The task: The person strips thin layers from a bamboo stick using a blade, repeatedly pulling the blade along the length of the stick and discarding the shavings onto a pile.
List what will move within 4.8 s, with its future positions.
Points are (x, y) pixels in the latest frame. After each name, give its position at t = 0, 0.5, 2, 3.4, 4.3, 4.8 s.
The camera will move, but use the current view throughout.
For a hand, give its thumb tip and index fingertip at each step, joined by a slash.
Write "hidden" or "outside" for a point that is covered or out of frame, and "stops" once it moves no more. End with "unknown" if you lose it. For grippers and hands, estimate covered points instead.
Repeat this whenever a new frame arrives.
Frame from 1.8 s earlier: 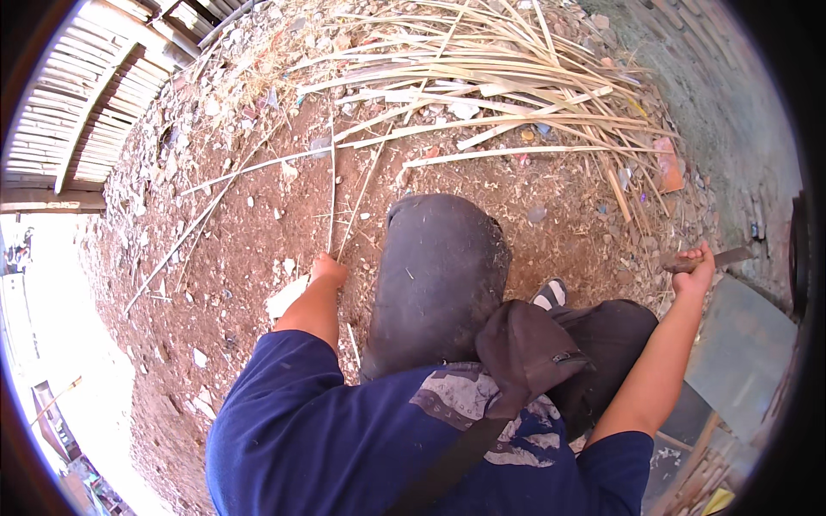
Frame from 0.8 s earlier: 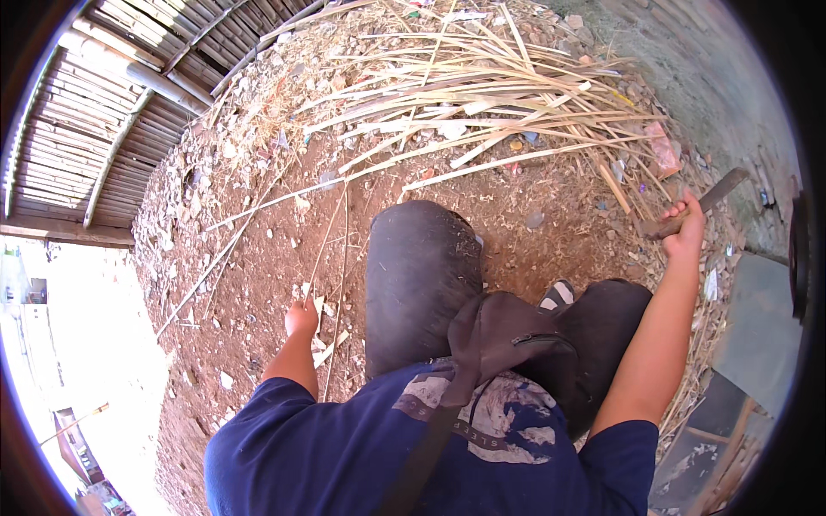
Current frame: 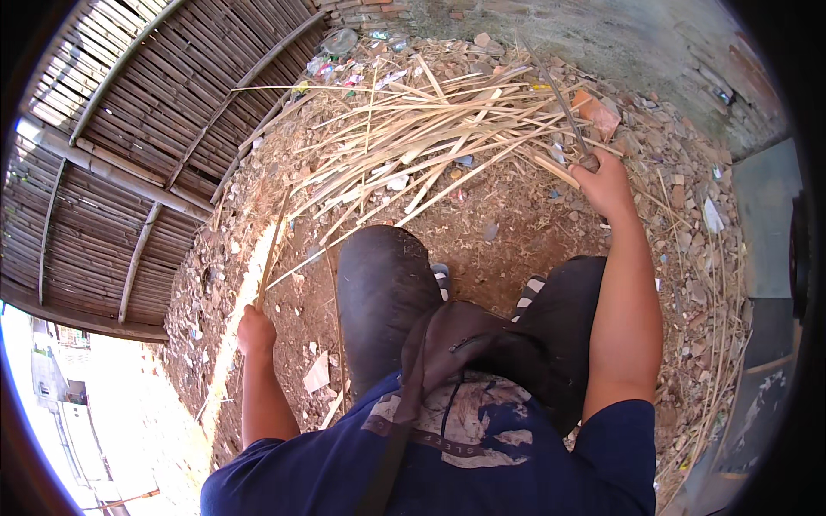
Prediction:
machete with wooden handle: (564, 110) (537, 115) (399, 201) (442, 176) (428, 187) (446, 158)
long thin bamboo strip: (263, 284) (271, 271) (419, 212) (436, 221) (434, 225) (441, 212)
left hand: (259, 309)/(255, 316) (277, 300)/(280, 297) (397, 275)/(386, 277) (447, 268)/(430, 260) (447, 265)/(431, 257) (425, 234)/(437, 242)
right hand: (575, 168)/(584, 158) (562, 177)/(568, 158) (468, 216)/(471, 199) (493, 203)/(496, 190) (486, 212)/(485, 192) (502, 195)/(510, 180)

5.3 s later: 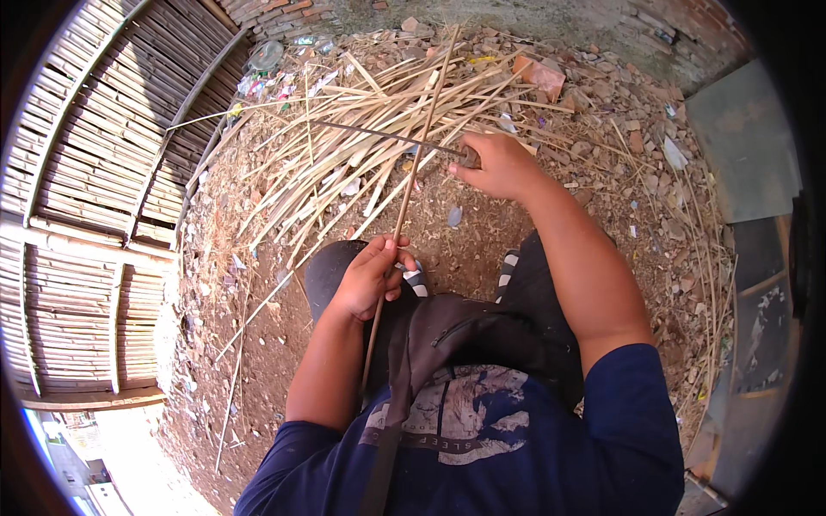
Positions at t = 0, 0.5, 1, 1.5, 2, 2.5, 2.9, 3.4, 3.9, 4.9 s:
machete with wooden handle: (398, 138) (397, 146) (388, 180) (384, 228) (407, 162) (420, 124) (397, 167) (407, 156) (409, 152) (443, 107)
long thin bamboo strip: (404, 206) (403, 199) (407, 212) (410, 225) (414, 231) (410, 221) (407, 212) (421, 204) (427, 198) (432, 218)
left hand: (389, 240)/(405, 242) (385, 236)/(406, 243) (425, 256)/(413, 261) (431, 266)/(409, 262) (434, 265)/(412, 260) (422, 252)/(415, 263) (397, 239)/(413, 254) (414, 253)/(412, 265) (415, 256)/(415, 270) (435, 281)/(420, 275)
right hand: (453, 171)/(472, 155) (455, 178)/(468, 161) (458, 198)/(455, 184) (456, 213)/(451, 197) (466, 188)/(461, 173) (478, 168)/(480, 154) (469, 183)/(471, 167) (476, 185)/(476, 171) (476, 170)/(476, 158) (482, 153)/(482, 138)

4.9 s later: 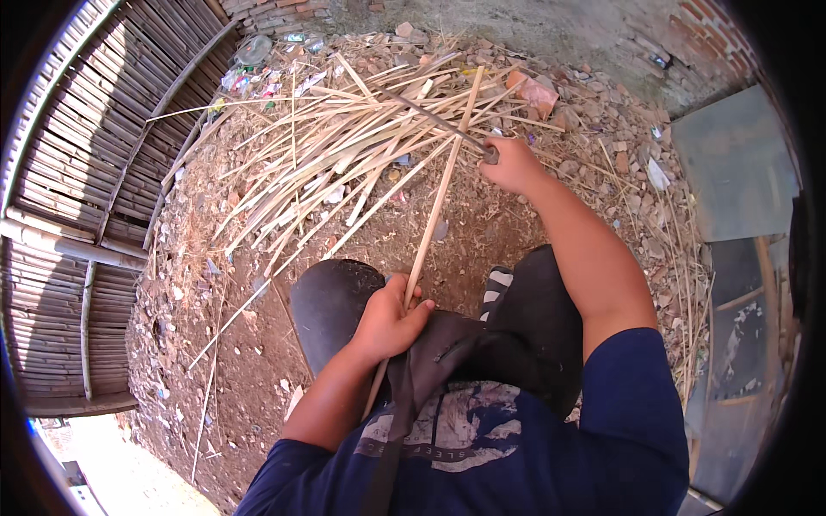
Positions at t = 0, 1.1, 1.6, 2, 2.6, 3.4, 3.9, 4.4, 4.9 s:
machete with wooden handle: (440, 121) (450, 128) (501, 92) (457, 120) (474, 100) (483, 90) (386, 228) (379, 266) (390, 198)
long thin bamboo strip: (427, 237) (432, 243) (433, 237) (432, 228) (416, 235) (391, 279) (395, 247) (394, 258) (385, 260)
left hand: (430, 302)/(413, 295) (424, 308)/(413, 300) (434, 302)/(416, 296) (427, 304)/(409, 295) (400, 289)/(385, 290) (320, 427)/(309, 428) (336, 393)/(329, 405) (340, 391)/(332, 402) (340, 389)/(331, 399)
right hand: (477, 171)/(477, 155) (490, 172)/(487, 155) (487, 144)/(492, 144) (472, 173)/(471, 170) (477, 169)/(460, 166) (476, 147)/(464, 135) (463, 223)/(463, 207) (459, 233)/(449, 218) (456, 210)/(448, 194)

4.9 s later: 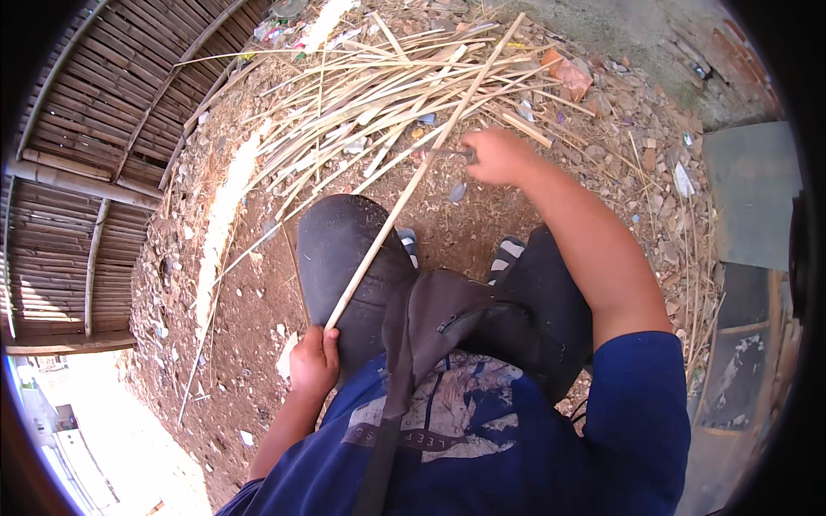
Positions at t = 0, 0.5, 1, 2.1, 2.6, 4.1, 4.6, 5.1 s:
machete with wooden handle: (413, 147) (439, 101) (433, 115) (410, 154) (394, 181) (399, 177) (424, 135) (397, 188)
long thin bamboo strip: (399, 208) (412, 187) (401, 193) (399, 201) stops
right hand: (478, 169)/(472, 152) (490, 146)/(502, 134) (476, 166)/(478, 145) (481, 185)/(475, 170) (470, 204)/(461, 187) (478, 200)/(465, 185) (485, 179)/(482, 167) (464, 215)/(467, 197)

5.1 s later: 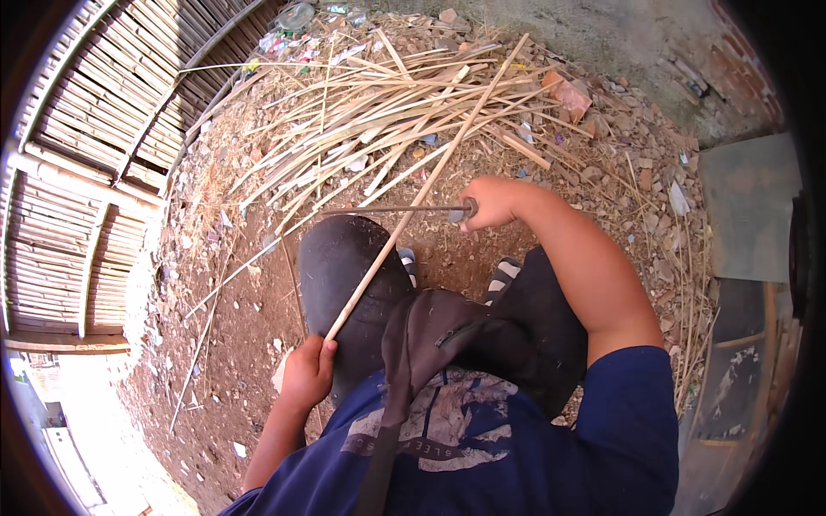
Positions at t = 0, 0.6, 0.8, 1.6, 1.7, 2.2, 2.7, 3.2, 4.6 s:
machete with wooden handle: (398, 209) (403, 180) (387, 237) (409, 186) (389, 235) (394, 223) (393, 212) (412, 189) (390, 213)
right hand: (462, 237)/(465, 219) (458, 218)/(465, 201) (459, 236)/(465, 218) (474, 222)/(476, 199) (465, 237)/(465, 214) (472, 222)/(468, 199) (468, 216)/(467, 199) (479, 223)/(473, 199) (462, 228)/(462, 216)

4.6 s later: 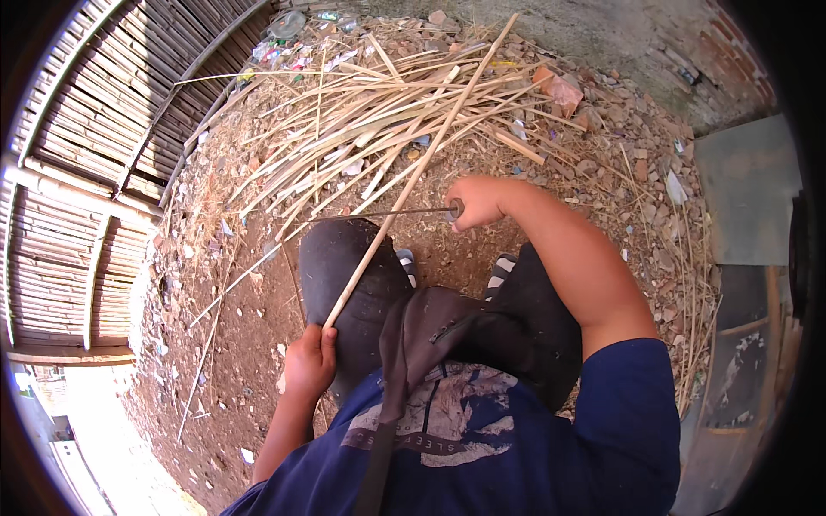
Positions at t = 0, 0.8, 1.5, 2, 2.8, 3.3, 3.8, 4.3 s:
machete with wooden handle: (387, 213) (384, 209) (375, 231) (370, 251) (375, 223) (395, 188) (430, 137) (396, 179)
right hand: (458, 225)/(458, 214) (454, 217)/(453, 207) (454, 228)/(448, 216) (440, 242)/(438, 226) (454, 223)/(448, 205) (463, 203)/(465, 186) (478, 182)/(481, 171) (462, 205)/(465, 187)

